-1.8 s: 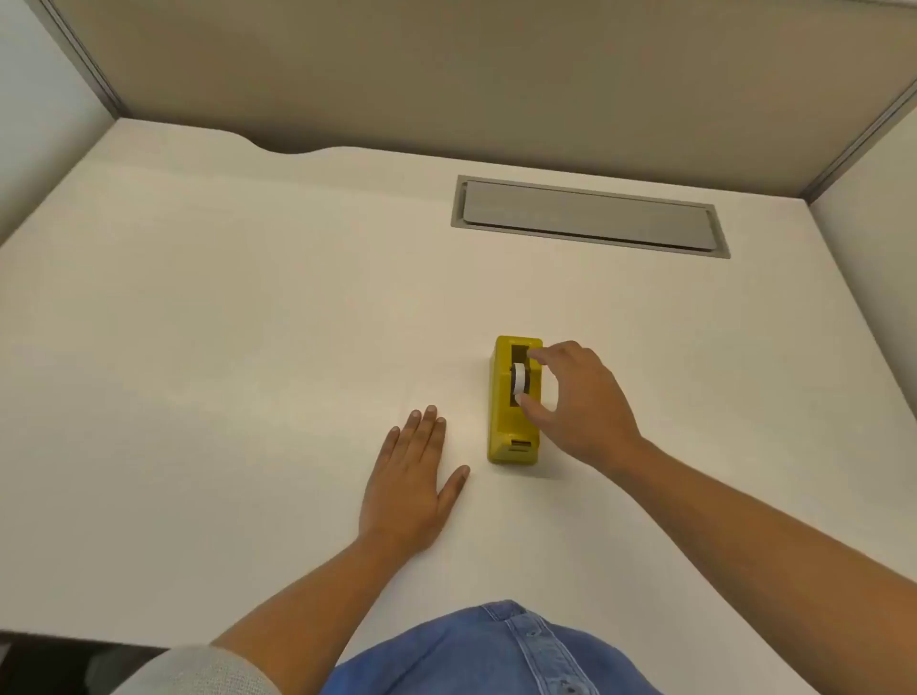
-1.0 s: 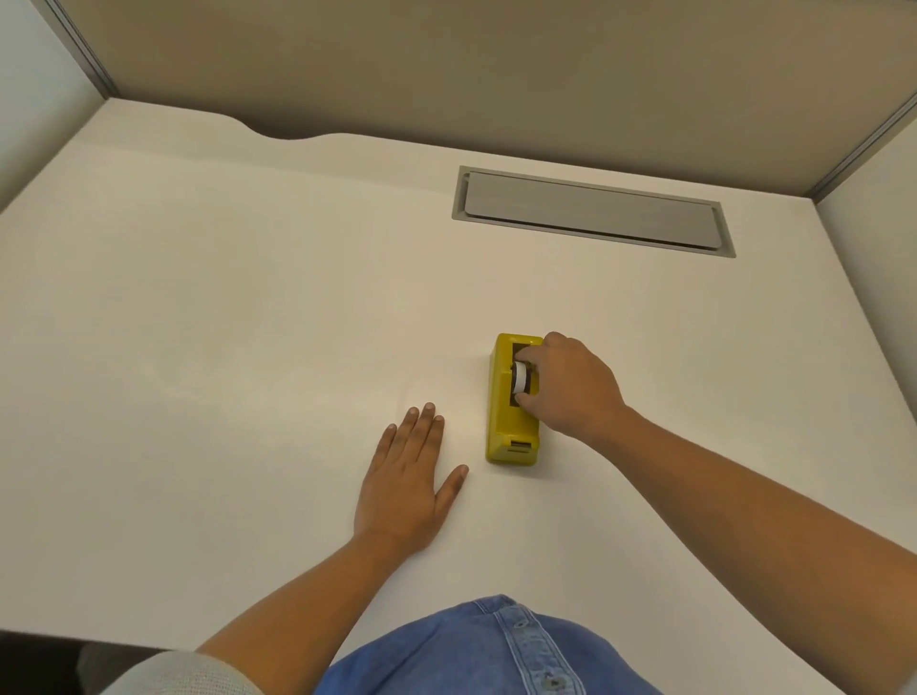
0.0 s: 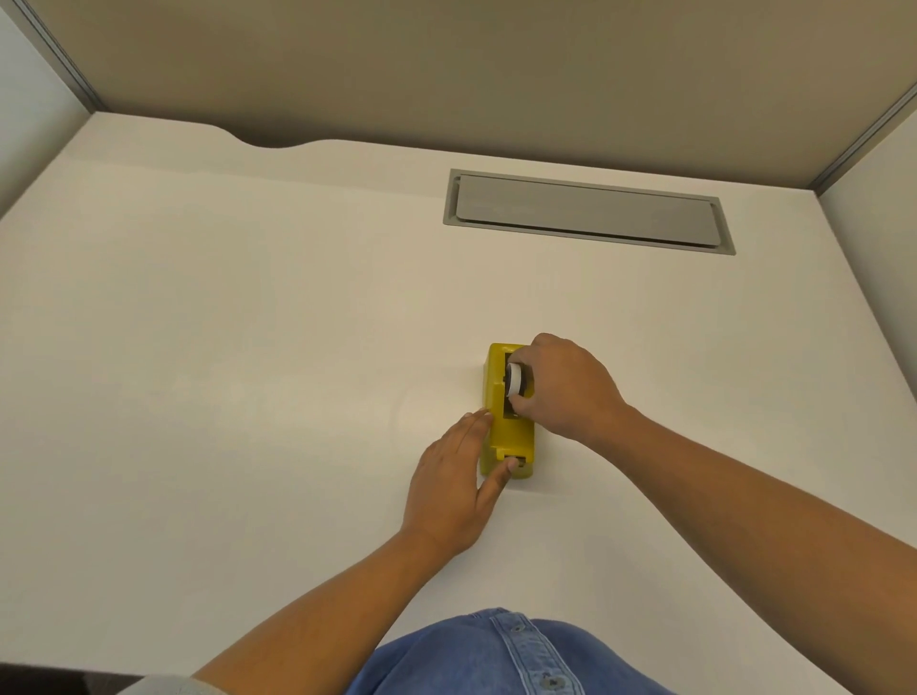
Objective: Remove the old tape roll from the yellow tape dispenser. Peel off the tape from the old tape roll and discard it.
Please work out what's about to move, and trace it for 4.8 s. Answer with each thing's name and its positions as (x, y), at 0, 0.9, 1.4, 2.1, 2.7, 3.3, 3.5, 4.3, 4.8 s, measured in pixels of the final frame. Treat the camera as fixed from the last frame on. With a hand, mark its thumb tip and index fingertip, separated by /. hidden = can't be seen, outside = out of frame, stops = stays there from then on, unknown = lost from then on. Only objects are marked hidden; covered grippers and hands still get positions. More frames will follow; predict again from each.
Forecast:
white tape roll: (514, 378) (516, 382) (528, 387) (532, 466) (537, 472) (541, 474) (542, 477) (558, 488) (601, 461)
black tape core: (512, 380) (513, 383) (521, 387) (525, 465) (528, 470) (540, 471) (541, 474) (554, 482) (522, 441)
left hand: (512, 456)/(489, 406) (522, 449)/(489, 399) (520, 441)/(493, 398) (492, 457)/(505, 446) (512, 468)/(517, 461) (522, 474)/(533, 457) (527, 476)/(530, 450) (541, 473)/(551, 477) (501, 438)/(513, 435)
right hand: (506, 396)/(509, 367) (509, 398)/(518, 384) (520, 404)/(517, 376) (522, 485)/(515, 443) (524, 491)/(518, 443) (531, 499)/(521, 430) (526, 506)/(518, 439) (540, 517)/(538, 447) (580, 490)/(604, 449)

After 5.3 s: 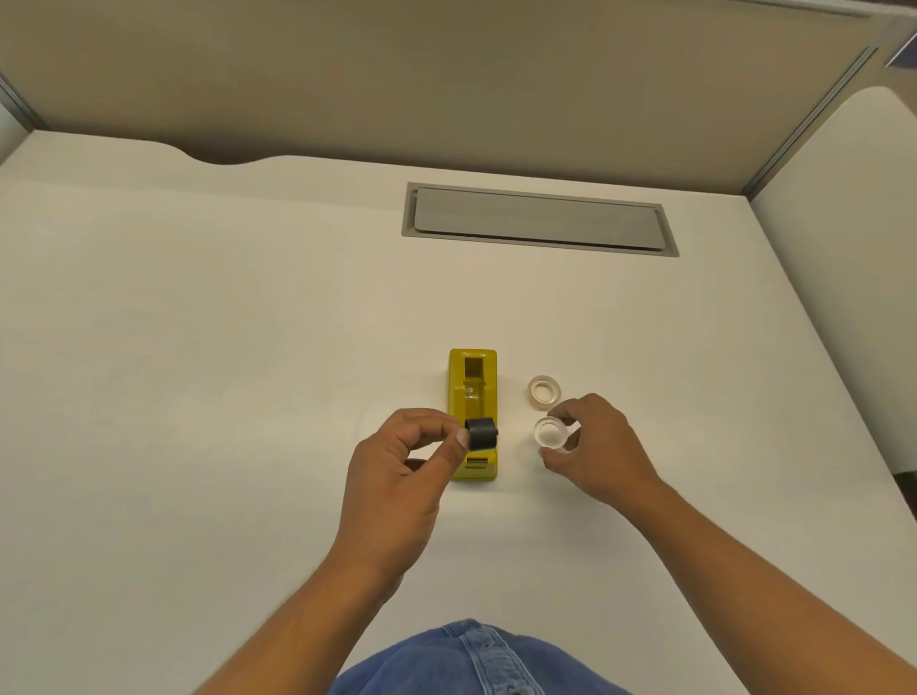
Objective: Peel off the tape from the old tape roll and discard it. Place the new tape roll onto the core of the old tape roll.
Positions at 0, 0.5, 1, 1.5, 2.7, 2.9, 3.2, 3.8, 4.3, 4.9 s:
white tape roll: (550, 433) (552, 430) (565, 481) stops
black tape core: (481, 433) (473, 411) (470, 395) (470, 399) (461, 411) (458, 415) (463, 421) (479, 451) (481, 454) (495, 464)
clear tape roll: (543, 391) (543, 391) (543, 391) (544, 389) (531, 421) (536, 411) (523, 419) (503, 448) (492, 456) (479, 464)
left hand: (462, 431)/(470, 429) (455, 411)/(462, 407) (452, 394)/(459, 394) (452, 397)/(459, 396) (442, 412)/(449, 408) (439, 415)/(446, 413) (443, 420)/(451, 420) (455, 448)/(464, 450) (465, 449)/(477, 451) (476, 458)/(483, 452)
right hand: (541, 454)/(548, 425) (544, 444)/(554, 426) (537, 413)/(551, 379) (533, 404)/(544, 369) (523, 438)/(523, 404) (526, 432)/(527, 397) (517, 441)/(518, 396) (496, 483)/(494, 416) (485, 486)/(481, 418) (476, 498)/(471, 423)

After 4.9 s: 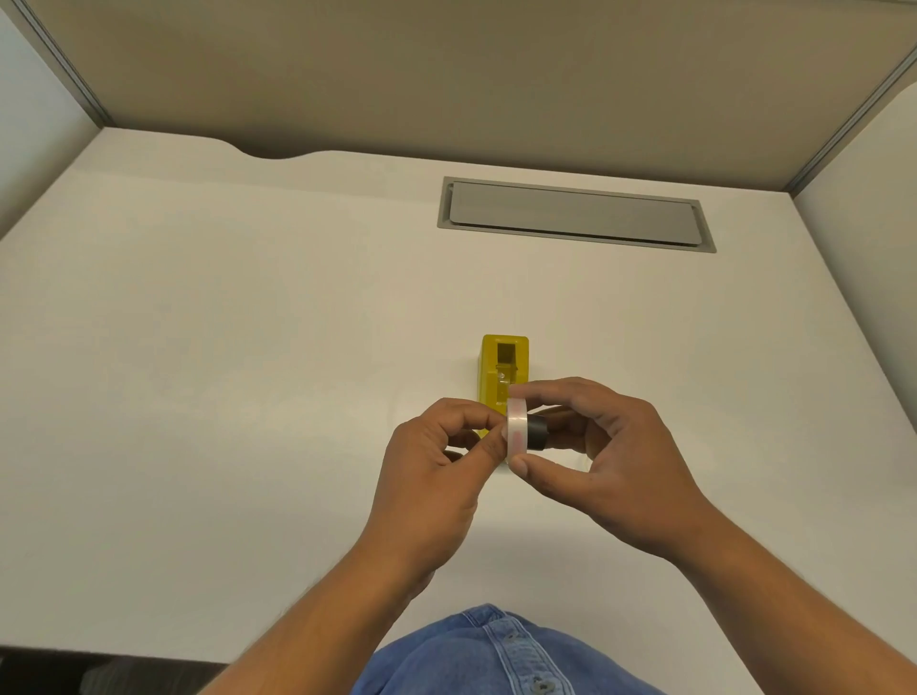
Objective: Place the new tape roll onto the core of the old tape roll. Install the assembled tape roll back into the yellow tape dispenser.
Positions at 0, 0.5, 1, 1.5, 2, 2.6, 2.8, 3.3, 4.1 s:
black tape core: (532, 433) (532, 431) (511, 418) (529, 426) (523, 411) (513, 378) (511, 372) (508, 369) (508, 366)
clear tape roll: (517, 428) (517, 429) (528, 415) (510, 420) (517, 404) (514, 375) (511, 369) (508, 367) (504, 364)
left hand: (513, 426)/(519, 422) (511, 421)/(518, 422) (493, 411)/(503, 414) (512, 415)/(519, 409) (502, 400)/(515, 403) (496, 369)/(507, 373) (495, 363)/(502, 367) (490, 365)/(495, 362) (443, 384)/(450, 371)
right hand: (514, 462)/(509, 392) (516, 459)/(508, 394) (524, 447)/(519, 384) (507, 451)/(502, 389) (512, 433)/(508, 375) (504, 405)/(509, 348) (505, 392)/(505, 345) (505, 384)/(503, 344) (501, 377)/(500, 346)

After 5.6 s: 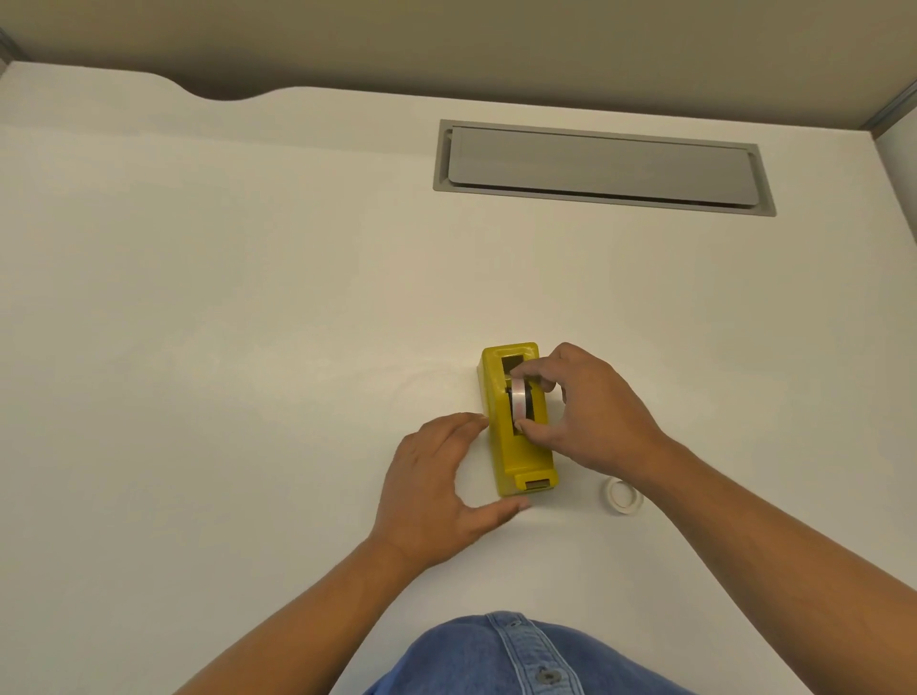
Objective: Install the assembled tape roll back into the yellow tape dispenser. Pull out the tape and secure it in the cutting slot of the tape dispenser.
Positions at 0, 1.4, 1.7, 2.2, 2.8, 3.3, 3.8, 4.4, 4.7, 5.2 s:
left hand: (526, 495)/(486, 413) (519, 480)/(490, 397) (479, 479)/(466, 412) (463, 481)/(444, 426) (493, 429)/(470, 416) (525, 414)/(522, 363) (532, 416)/(517, 366) (526, 416)/(522, 372) stops
right hand: (515, 421)/(510, 371) (521, 427)/(521, 360) (581, 410)/(575, 385) (573, 439)/(579, 397) (524, 386)/(519, 378) (521, 390)/(524, 384) (525, 389)/(530, 374) (528, 409)/(536, 387) (550, 392)/(537, 392) (523, 393)/(537, 405)

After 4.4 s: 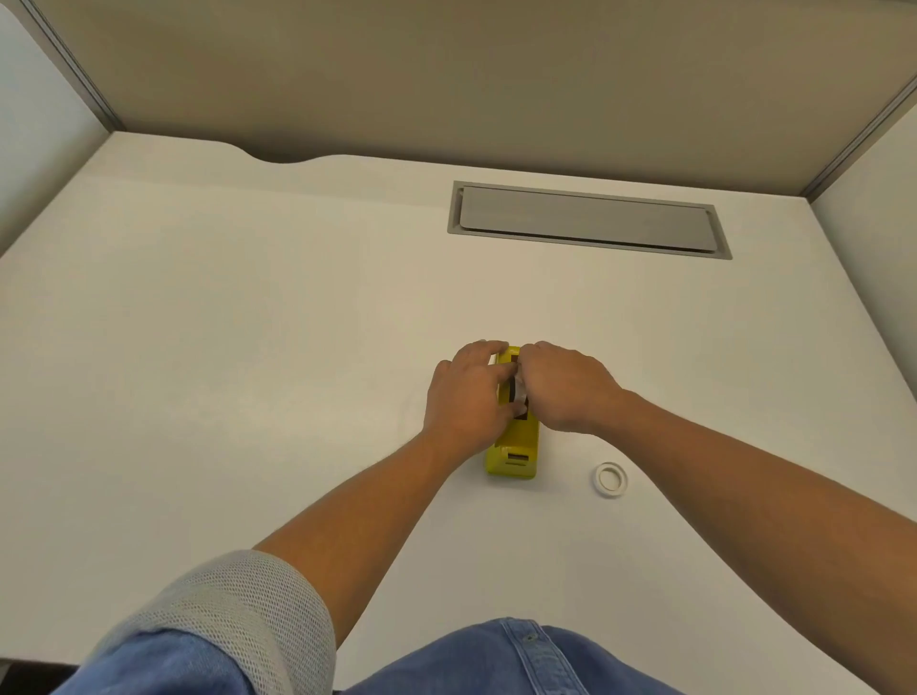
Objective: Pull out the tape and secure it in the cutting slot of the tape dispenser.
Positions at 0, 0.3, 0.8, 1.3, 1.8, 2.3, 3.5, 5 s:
left hand: (524, 402)/(520, 368) (525, 403)/(520, 367) (524, 402)/(521, 370) (520, 404)/(517, 369) (519, 403)/(517, 374) (525, 405)/(521, 366) (521, 366)/(530, 362) (515, 368)/(518, 370)
right hand: (525, 393)/(532, 376) (543, 379)/(532, 379) (521, 379)/(533, 390) (532, 382)/(535, 394) (521, 390)/(528, 386) (546, 345)/(553, 349) (508, 401)/(515, 372) (507, 402)/(511, 371)

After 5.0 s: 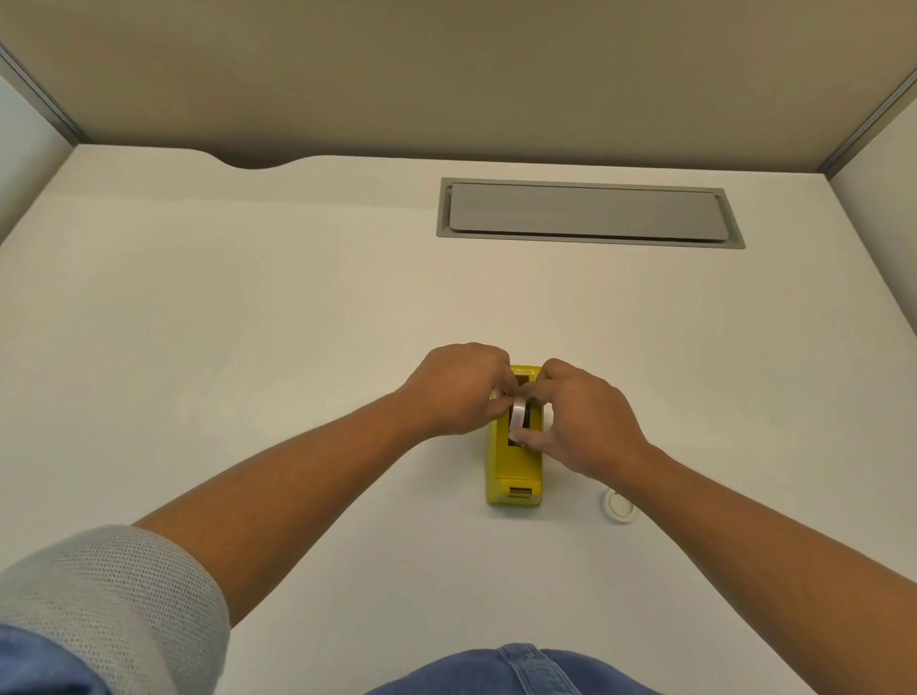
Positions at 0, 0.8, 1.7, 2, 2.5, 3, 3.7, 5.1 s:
left hand: (514, 393)/(517, 393) (516, 406)/(510, 408) (518, 398)/(526, 396) (513, 393)/(516, 399) (508, 421)/(510, 430) (511, 430)/(512, 434) (516, 440)/(518, 433) (539, 495)/(508, 387)
right hand: (506, 431)/(510, 394) (511, 429)/(523, 411) (510, 421)/(519, 404) (510, 425)/(523, 410) (507, 434)/(512, 396) (517, 436)/(508, 396) (525, 446)/(528, 454) (527, 497)/(533, 512)

